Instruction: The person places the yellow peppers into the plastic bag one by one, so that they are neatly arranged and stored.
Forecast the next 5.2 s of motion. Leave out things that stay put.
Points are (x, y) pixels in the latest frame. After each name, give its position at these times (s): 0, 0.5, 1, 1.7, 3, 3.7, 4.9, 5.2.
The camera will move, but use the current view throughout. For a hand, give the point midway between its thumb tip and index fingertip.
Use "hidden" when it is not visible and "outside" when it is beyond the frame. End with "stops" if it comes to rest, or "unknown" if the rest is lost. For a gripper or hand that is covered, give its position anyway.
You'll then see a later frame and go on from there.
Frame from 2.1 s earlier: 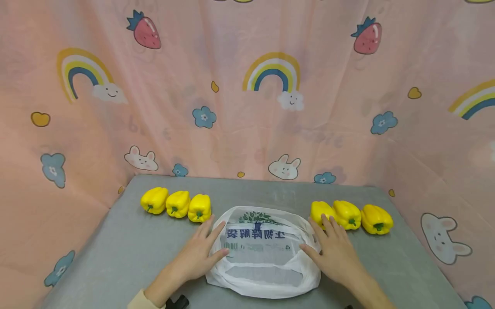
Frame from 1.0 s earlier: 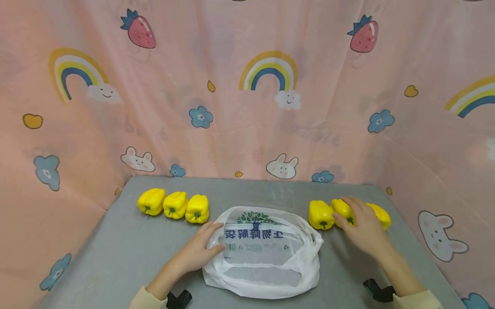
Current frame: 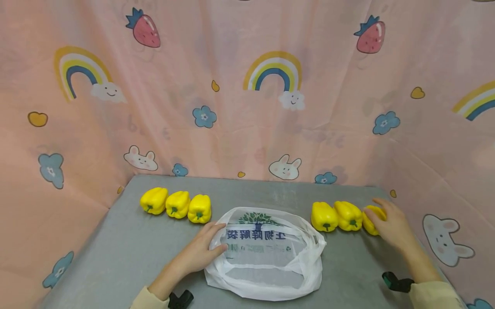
yellow bell pepper: (375, 220) (375, 220) (377, 223) (380, 223) (342, 206) (313, 205) (271, 214) (261, 216)
right hand: (373, 203) (381, 208) (382, 211) (383, 213) (344, 198) (315, 197) (272, 207) (263, 210)

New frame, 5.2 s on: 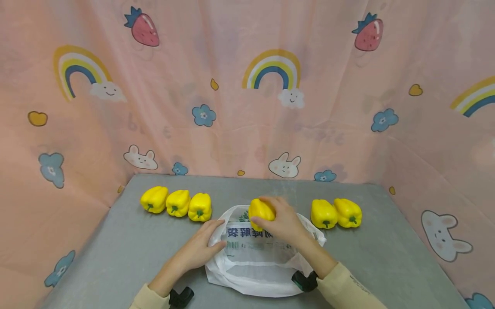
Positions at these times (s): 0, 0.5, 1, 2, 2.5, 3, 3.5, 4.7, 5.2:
yellow bell pepper: (261, 214) (251, 218) (242, 223) stops
right hand: (263, 207) (253, 210) (243, 215) (252, 219) (269, 218) (293, 207) (316, 198) (351, 196) (352, 201)

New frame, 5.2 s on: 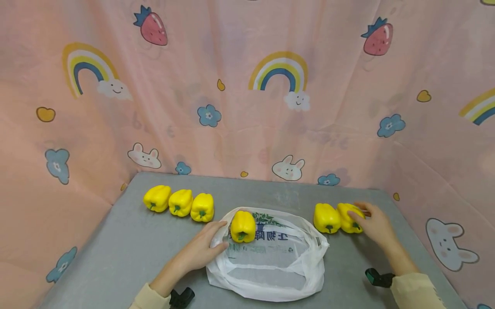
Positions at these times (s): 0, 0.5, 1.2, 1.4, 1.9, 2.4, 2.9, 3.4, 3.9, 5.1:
yellow bell pepper: (351, 218) (352, 220) (354, 217) (355, 215) (355, 208) (345, 203) (326, 201) (309, 203) (293, 209) (273, 223)
right hand: (356, 206) (354, 211) (358, 208) (360, 206) (360, 199) (350, 195) (331, 193) (314, 196) (298, 201) (276, 214)

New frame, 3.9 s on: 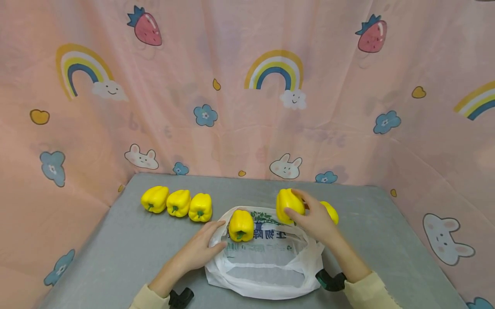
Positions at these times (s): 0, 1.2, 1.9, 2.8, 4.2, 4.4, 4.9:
yellow bell pepper: (290, 207) (271, 222) (266, 226) stops
right hand: (295, 199) (274, 212) (270, 215) (291, 204) (330, 196) (332, 197) (329, 204)

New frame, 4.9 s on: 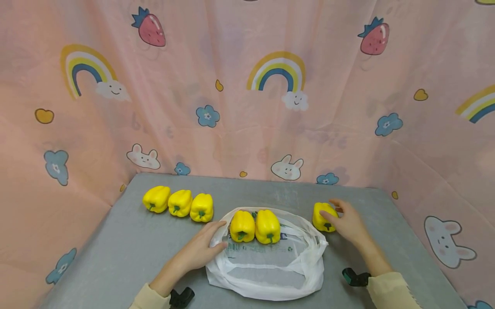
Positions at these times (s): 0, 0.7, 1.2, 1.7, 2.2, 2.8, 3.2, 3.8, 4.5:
yellow bell pepper: (325, 217) (326, 217) (326, 212) (322, 209) (310, 212) (298, 220) (293, 224) stops
right hand: (331, 205) (329, 208) (331, 203) (326, 200) (314, 204) (300, 213) (296, 216) (296, 220) (304, 218)

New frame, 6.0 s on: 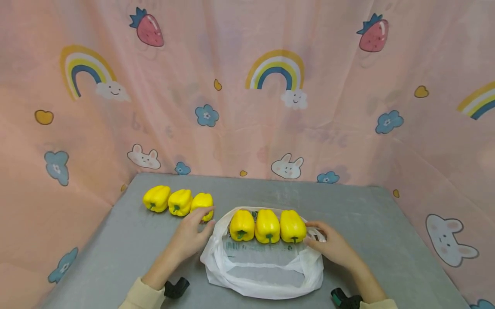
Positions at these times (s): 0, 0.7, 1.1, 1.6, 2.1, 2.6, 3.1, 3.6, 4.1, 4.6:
yellow bell pepper: (203, 205) (203, 205) (203, 205) (207, 207) (212, 209) (212, 209) (212, 204) (217, 202) (228, 205) (241, 214)
left hand: (223, 214) (213, 193) (213, 193) (220, 199) (226, 201) (227, 201) (226, 197) (231, 196) (242, 198) (255, 206)

